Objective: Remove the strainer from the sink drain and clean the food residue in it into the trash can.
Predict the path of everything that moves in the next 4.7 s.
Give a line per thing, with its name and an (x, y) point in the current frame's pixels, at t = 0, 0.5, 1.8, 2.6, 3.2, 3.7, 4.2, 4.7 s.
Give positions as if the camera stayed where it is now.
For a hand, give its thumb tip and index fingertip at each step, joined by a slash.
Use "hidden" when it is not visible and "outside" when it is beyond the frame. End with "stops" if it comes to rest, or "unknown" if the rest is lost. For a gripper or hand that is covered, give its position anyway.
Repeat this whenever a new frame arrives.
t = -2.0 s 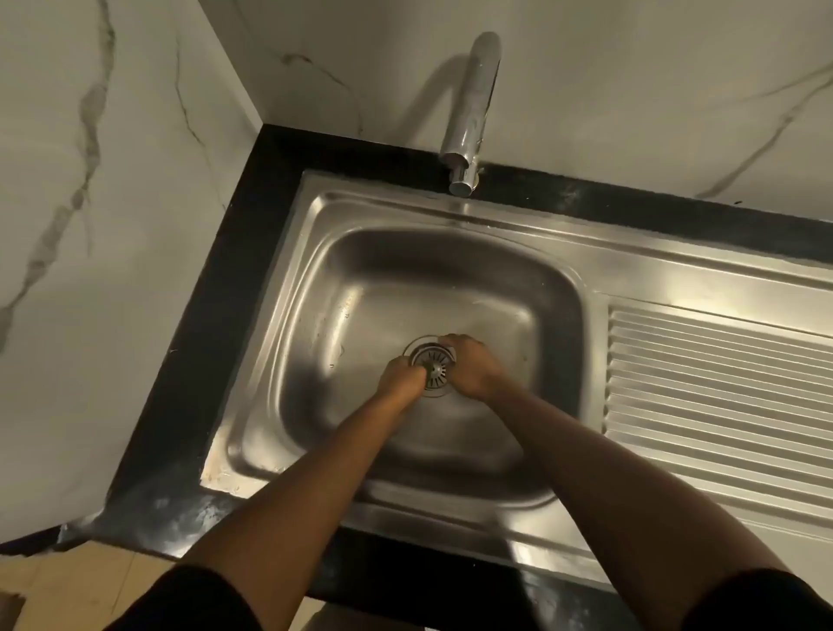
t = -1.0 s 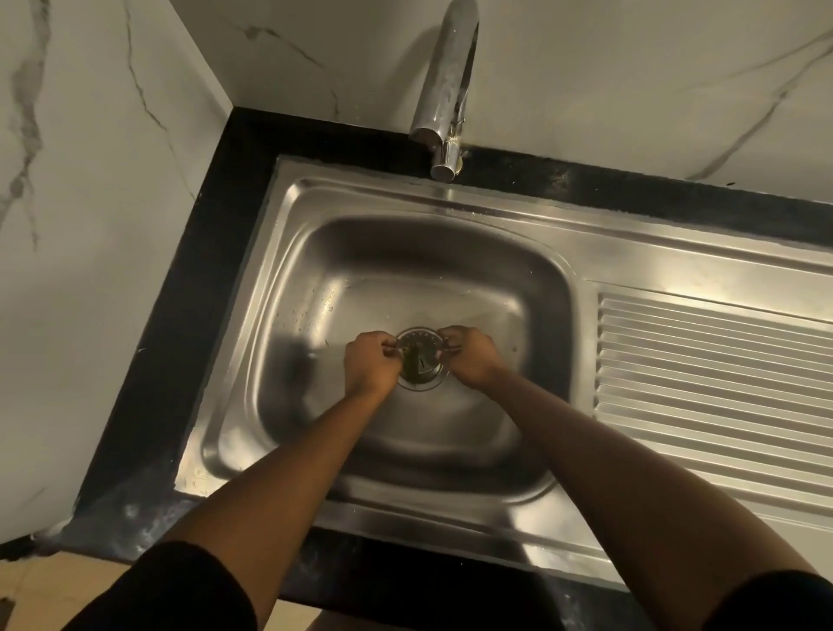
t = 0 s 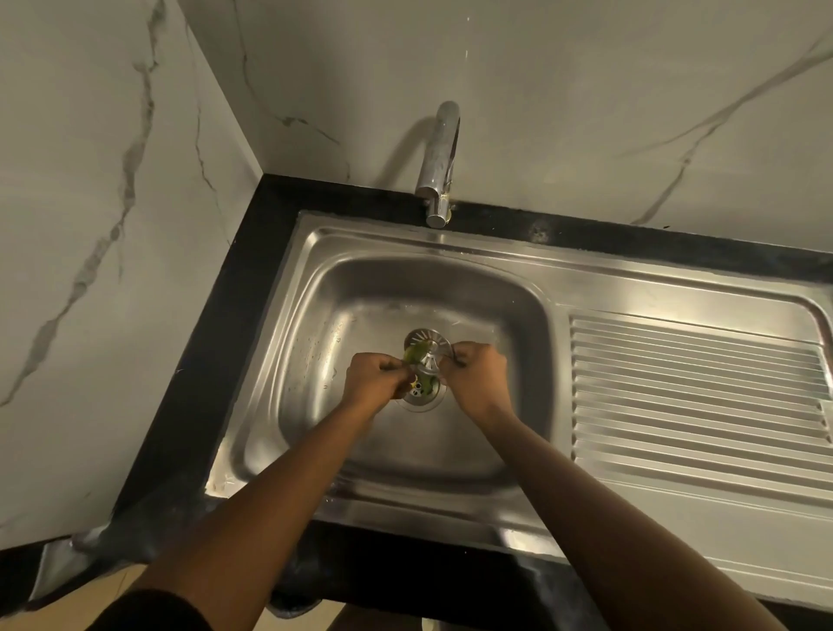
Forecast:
round slotted metal sink strainer: (427, 351) (461, 340) (545, 225) stops
light green leaf scrap: (416, 351) (405, 411) (405, 411) (405, 411) (405, 411) (405, 411) (405, 411) hidden
left hand: (412, 372)/(408, 375) (409, 394)/(391, 379) (527, 259)/(525, 233) (394, 313)/(399, 303) (405, 313)/(408, 308) (403, 376)/(402, 354) (417, 396)/(418, 381) (398, 375)/(409, 371)
right hand: (447, 363)/(445, 376) (471, 355)/(474, 351) (550, 248)/(556, 240) (495, 356)/(493, 351) (431, 388)/(430, 383) (431, 395)/(430, 389) (440, 397)/(435, 388) (436, 396)/(428, 391)

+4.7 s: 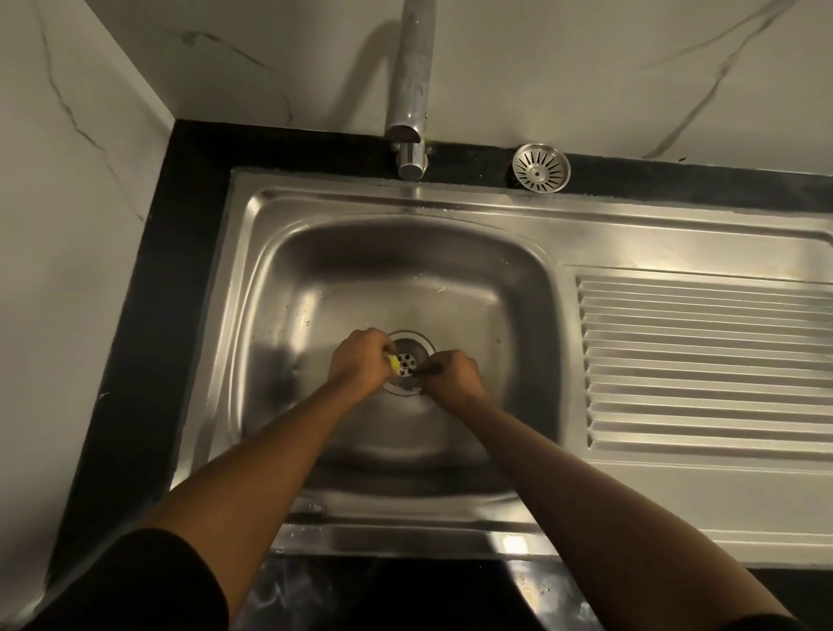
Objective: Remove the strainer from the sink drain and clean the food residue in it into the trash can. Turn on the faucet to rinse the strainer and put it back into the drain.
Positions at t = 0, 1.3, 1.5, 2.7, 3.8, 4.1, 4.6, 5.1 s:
yellow food scrap: (393, 363) (341, 355) (338, 370) outside hidden hidden hidden hidden
light green leaf scrap: hidden (377, 400) (379, 374) hidden hidden hidden hidden hidden
left hand: (381, 358)/(393, 352) (327, 351)/(334, 341) (327, 367)/(331, 355) outside outside outside outside/(226, 598) (396, 385)/(396, 359)
right hand: (427, 379)/(417, 373) (381, 399)/(373, 400) (384, 386)/(383, 376) outside outside outside (304, 609)/(289, 607) (472, 364)/(462, 358)

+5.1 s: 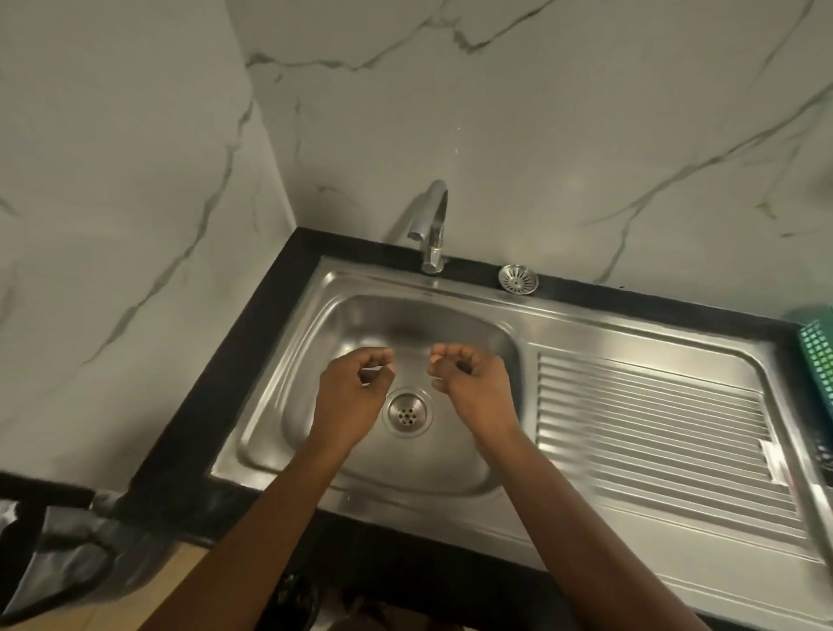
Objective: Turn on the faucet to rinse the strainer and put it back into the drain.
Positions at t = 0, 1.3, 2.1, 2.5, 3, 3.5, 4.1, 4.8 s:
round slotted metal sink strainer: (518, 278) (517, 280) (421, 309) (423, 312) (398, 311) (412, 313) stops
left hand: (390, 367)/(393, 353) (422, 264)/(418, 265) (405, 292)/(408, 289) (404, 308)/(406, 309) (384, 303)/(379, 297) (391, 318)/(393, 313) (392, 292)/(395, 294) (399, 300)/(405, 299)
right hand: (437, 362)/(431, 356) (516, 286)/(524, 294) (439, 313)/(441, 310) (442, 303)/(438, 306) (423, 315)/(416, 313) (434, 297)/(423, 293) (421, 301)/(414, 305) (411, 300)/(419, 298)

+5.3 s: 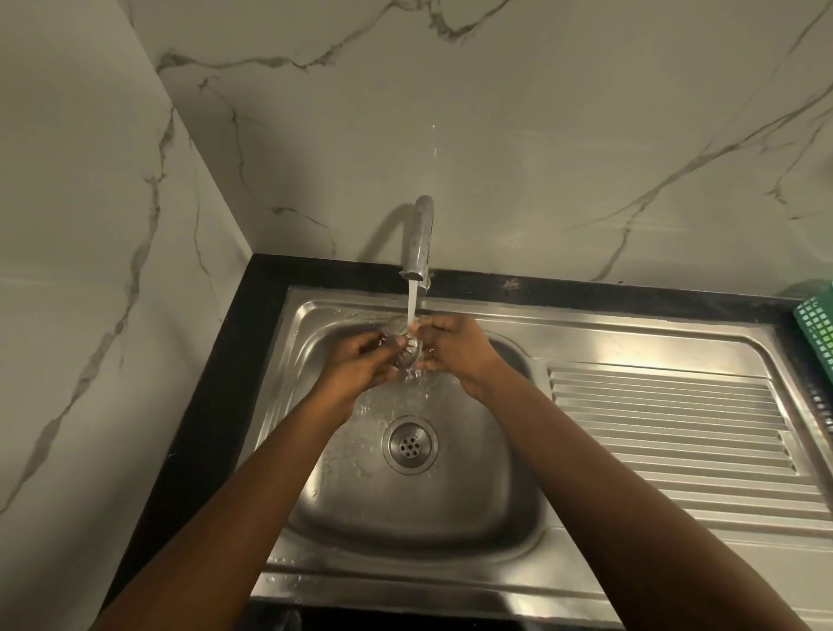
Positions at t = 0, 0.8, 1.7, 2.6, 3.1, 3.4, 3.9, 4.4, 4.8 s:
round slotted metal sink strainer: (404, 346) (406, 342) (400, 338) (428, 357) (437, 359) (439, 356) (433, 382) (413, 433) (410, 442)
left hand: (400, 335)/(401, 335) (394, 336)/(399, 336) (392, 335)/(395, 338) (381, 333)/(390, 337) (399, 289)/(399, 276) (406, 295)/(421, 281) (405, 376)/(407, 382) (391, 429)/(390, 430) (389, 443)/(392, 439)
right hand: (413, 327)/(406, 334) (423, 337)/(419, 324) (411, 350)/(411, 339) (438, 340)/(434, 337) (450, 348)/(443, 343) (451, 342)/(447, 338) (446, 374)/(450, 369) (438, 427)/(431, 426) (434, 437)/(428, 434)

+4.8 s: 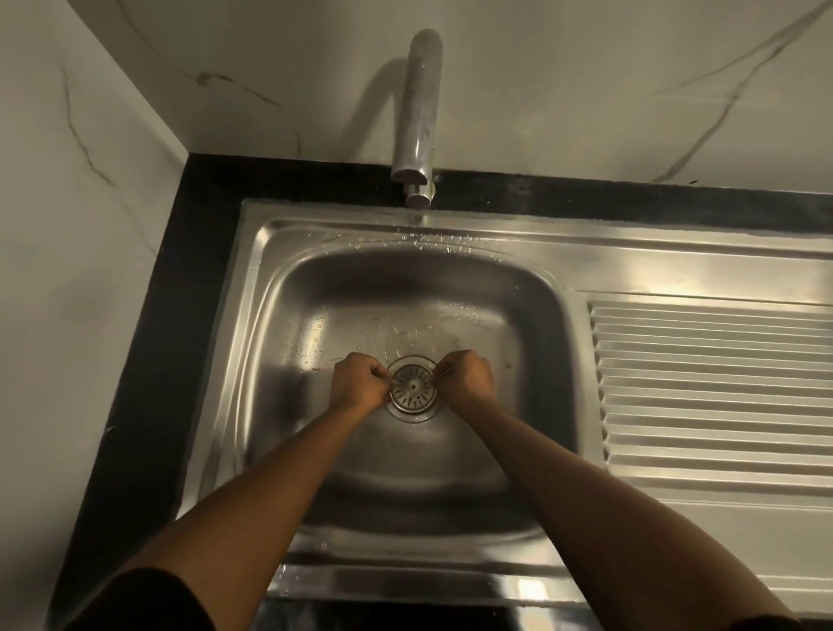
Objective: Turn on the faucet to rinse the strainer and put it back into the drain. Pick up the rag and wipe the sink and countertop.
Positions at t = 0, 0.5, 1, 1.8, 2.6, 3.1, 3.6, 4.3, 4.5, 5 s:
left hand: (388, 389)/(391, 386) (390, 387)/(395, 387) (388, 380)/(393, 382) (490, 371)/(492, 358) outside outside outside outside outside outside
right hand: (441, 382)/(435, 378) (441, 386)/(433, 381) (440, 379)/(431, 380) (544, 386)/(537, 373) outside outside outside outside outside outside

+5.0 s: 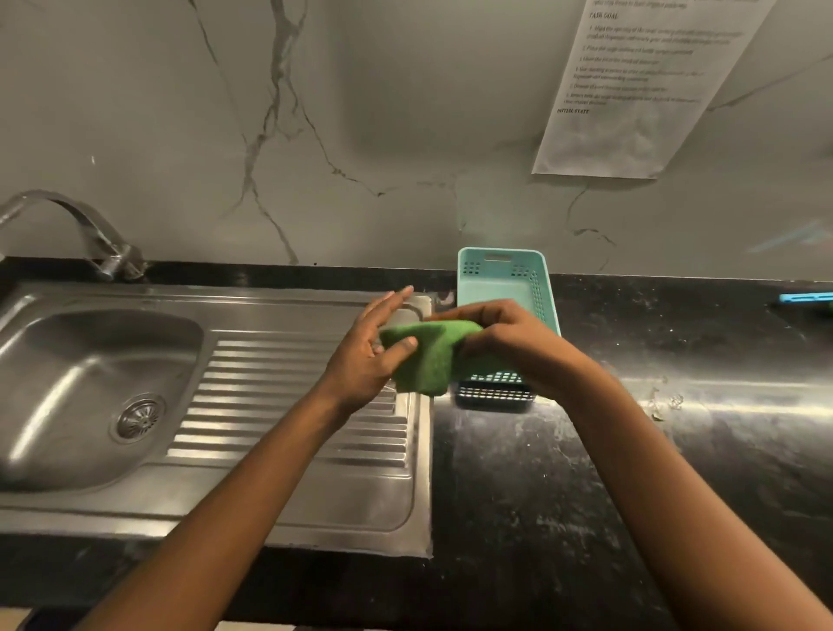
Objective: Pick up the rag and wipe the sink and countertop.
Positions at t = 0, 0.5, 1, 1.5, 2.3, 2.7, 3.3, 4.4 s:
green rag: (428, 353) (363, 481) (370, 315) (397, 367) (391, 428) (387, 454) (166, 492) (242, 490)
left hand: (414, 338)/(417, 291) (343, 423)/(347, 416) (231, 412)/(236, 400) (241, 416)/(245, 405) (268, 411)/(274, 404) (245, 419)/(253, 410) (192, 414)/(202, 405) (167, 414)/(187, 405)
right hand: (458, 347)/(434, 323) (360, 455)/(340, 416) (390, 334)/(385, 315) (389, 399)/(392, 368) (362, 429)/(391, 395) (366, 475)/(381, 445) (120, 537)/(131, 492) (235, 527)/(241, 487)

